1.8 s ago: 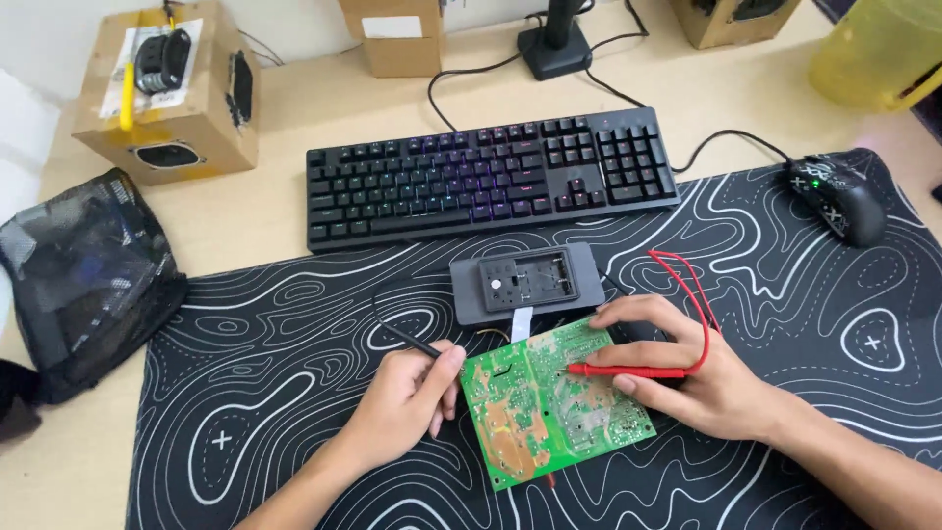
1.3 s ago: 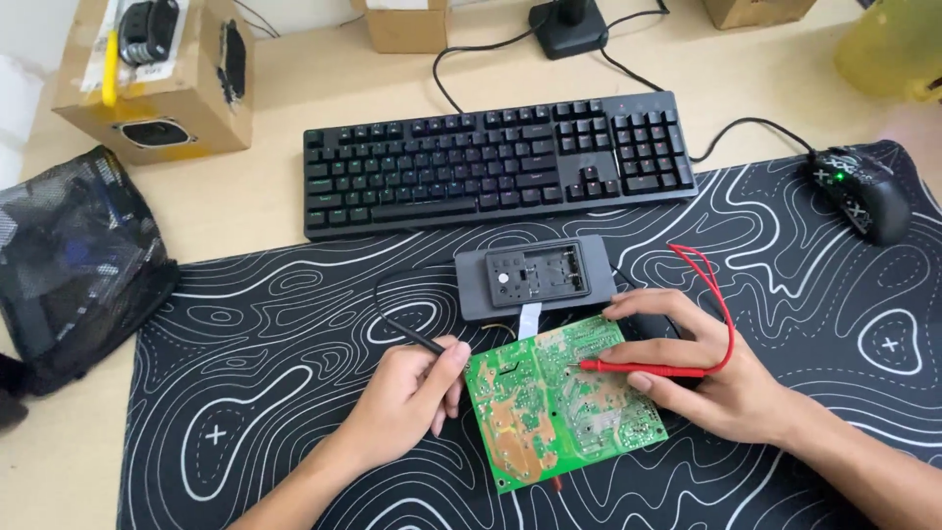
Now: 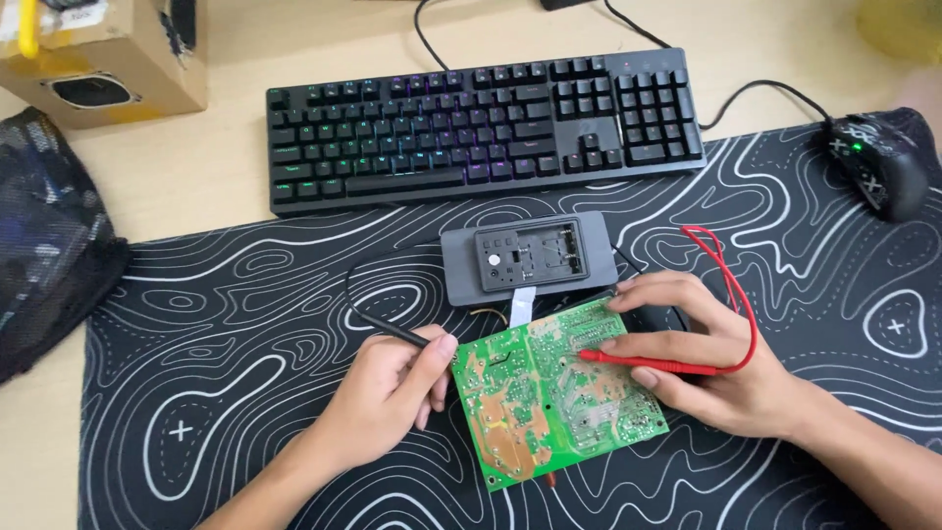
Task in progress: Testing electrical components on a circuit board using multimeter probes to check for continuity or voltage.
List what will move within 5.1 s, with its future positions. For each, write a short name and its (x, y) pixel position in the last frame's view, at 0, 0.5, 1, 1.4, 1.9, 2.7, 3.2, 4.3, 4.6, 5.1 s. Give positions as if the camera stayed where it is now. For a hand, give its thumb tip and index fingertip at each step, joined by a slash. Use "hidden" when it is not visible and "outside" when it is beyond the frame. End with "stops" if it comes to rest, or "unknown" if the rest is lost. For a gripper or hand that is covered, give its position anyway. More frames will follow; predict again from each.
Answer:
red multimeter probe: (646, 362) (646, 367) (639, 368) (643, 368) (645, 368) (639, 378) (630, 378) (648, 373) stops
right hand: (636, 371)/(605, 349) (635, 375)/(601, 351) (629, 376)/(601, 352) (636, 374)/(602, 354) (637, 374)/(601, 353) (634, 381)/(601, 362) (623, 385)/(590, 359) (638, 378)/(604, 360) stops

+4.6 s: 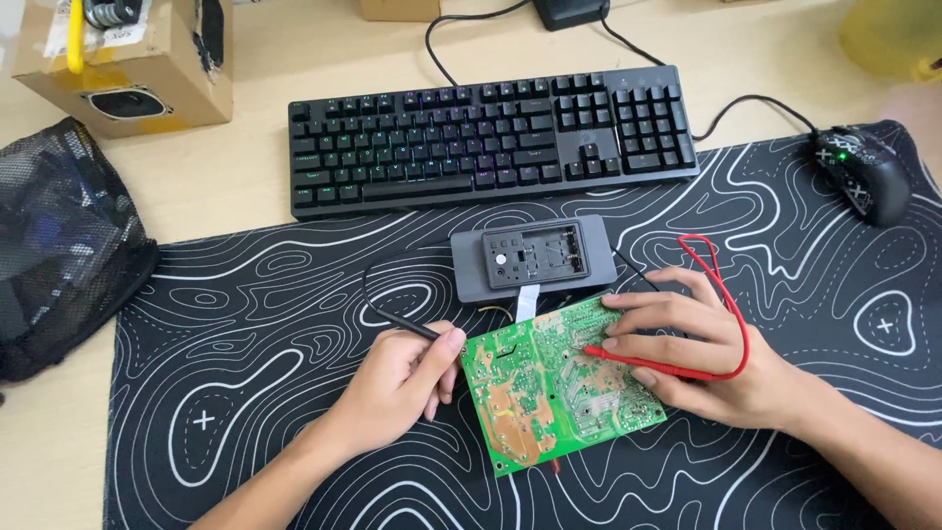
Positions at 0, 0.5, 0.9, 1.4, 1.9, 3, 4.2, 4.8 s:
red multimeter probe: (648, 365) (647, 363) (634, 370) (640, 364) (657, 360) (647, 344) (645, 382) (636, 378)
right hand: (638, 371)/(608, 352) (639, 370)/(605, 353) (629, 377)/(595, 357) (628, 370)/(601, 352) (645, 365)/(617, 352) (640, 352)/(605, 338) (619, 376)/(597, 363) (613, 375)/(592, 366)

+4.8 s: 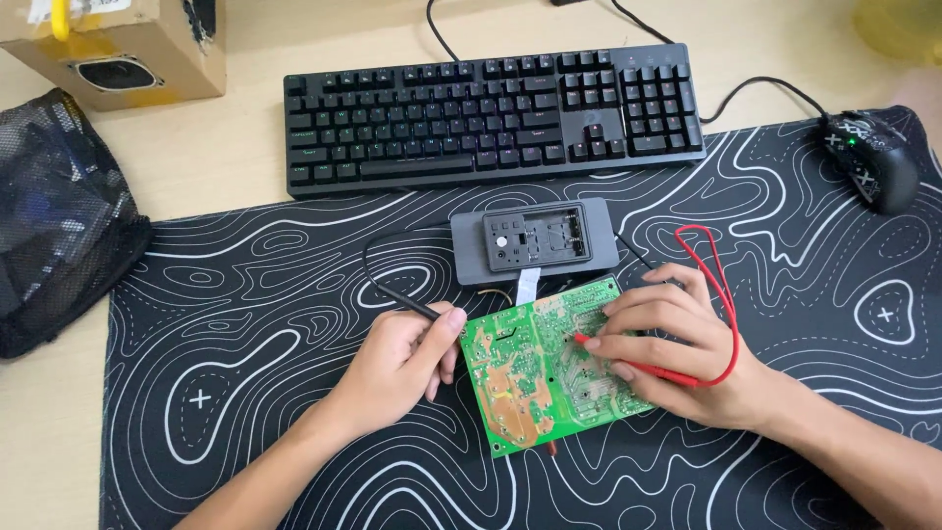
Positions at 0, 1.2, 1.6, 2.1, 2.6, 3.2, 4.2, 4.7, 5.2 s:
red multimeter probe: (637, 364) (664, 339) (669, 321) (668, 322) (674, 325) (678, 328) (684, 343) (685, 352) (679, 355)
right hand: (614, 360)/(593, 351) (637, 347)/(621, 337) (644, 325)/(622, 316) (645, 326)/(621, 322) (649, 328)/(626, 329) (652, 335)/(632, 338) (657, 350)/(634, 359) (656, 358)/(637, 372) (651, 365)/(632, 374)

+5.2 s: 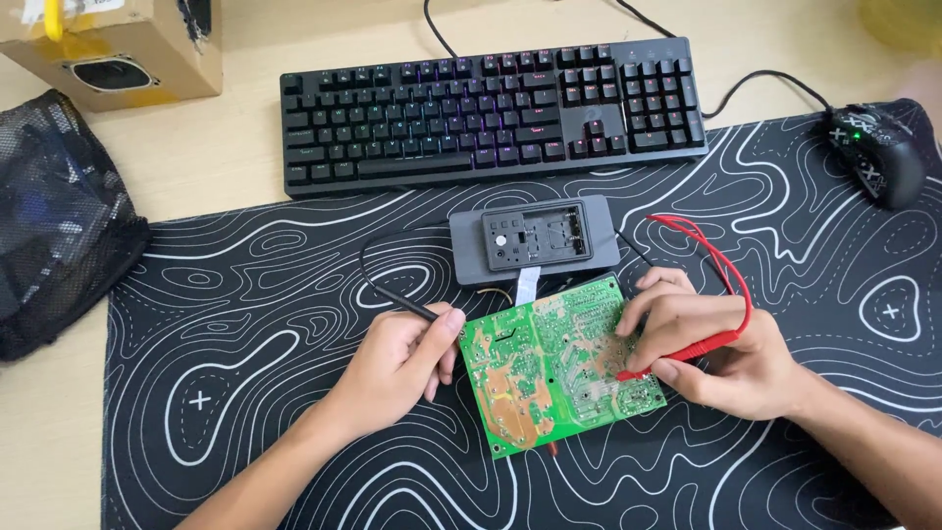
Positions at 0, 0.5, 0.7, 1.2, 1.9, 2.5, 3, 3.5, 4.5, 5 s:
red multimeter probe: (680, 355) (674, 339) (673, 333) (673, 319) (674, 304) (673, 296) (676, 292) (677, 299) (682, 306) (686, 309)
right hand: (651, 365)/(632, 374) (650, 349)/(626, 352) (652, 341)/(628, 341) (650, 326)/(623, 325) (653, 308)/(631, 303) (645, 303)/(630, 287) (648, 298)/(633, 287) (650, 303)/(636, 299) (653, 308)/(636, 309) (654, 310)/(640, 310)

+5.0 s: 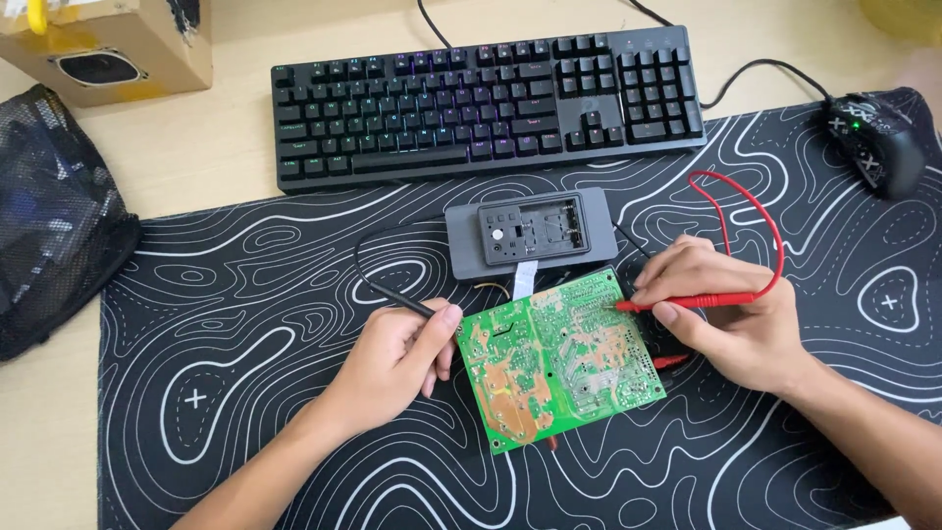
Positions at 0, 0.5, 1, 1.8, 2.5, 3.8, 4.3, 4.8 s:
red multimeter probe: (684, 302) (691, 305) (686, 329) (669, 363) (628, 367) (667, 292) (673, 287) (663, 289)
left hand: (453, 312)/(444, 378) (453, 311)/(443, 377) (454, 312)/(445, 378) (453, 308)/(442, 378) (452, 308)/(447, 363) (450, 303)/(450, 355) (452, 303)/(448, 360) (451, 304)/(448, 362)
right hand: (652, 304)/(638, 304) (660, 308)/(644, 315) (652, 338)/(636, 342) (635, 384)/(616, 380) (602, 379)/(590, 369) (639, 306)/(626, 296) (643, 299)/(630, 289) (638, 303)/(621, 288)

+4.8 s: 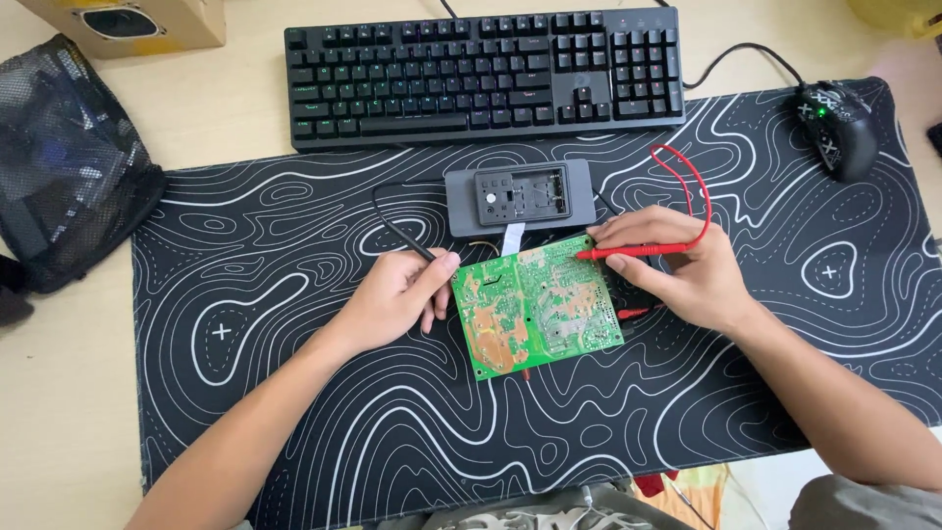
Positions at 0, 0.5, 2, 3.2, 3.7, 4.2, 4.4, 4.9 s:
red multimeter probe: (631, 250) (644, 243) (643, 263) (588, 312) (577, 316) (578, 311) stops
right hand: (609, 262)/(596, 249) (619, 253)/(606, 241) (615, 273)/(604, 267) (573, 321)/(557, 308) (563, 328)/(545, 313) (563, 322)/(543, 311) (560, 322)/(539, 309) (569, 317)/(546, 303)

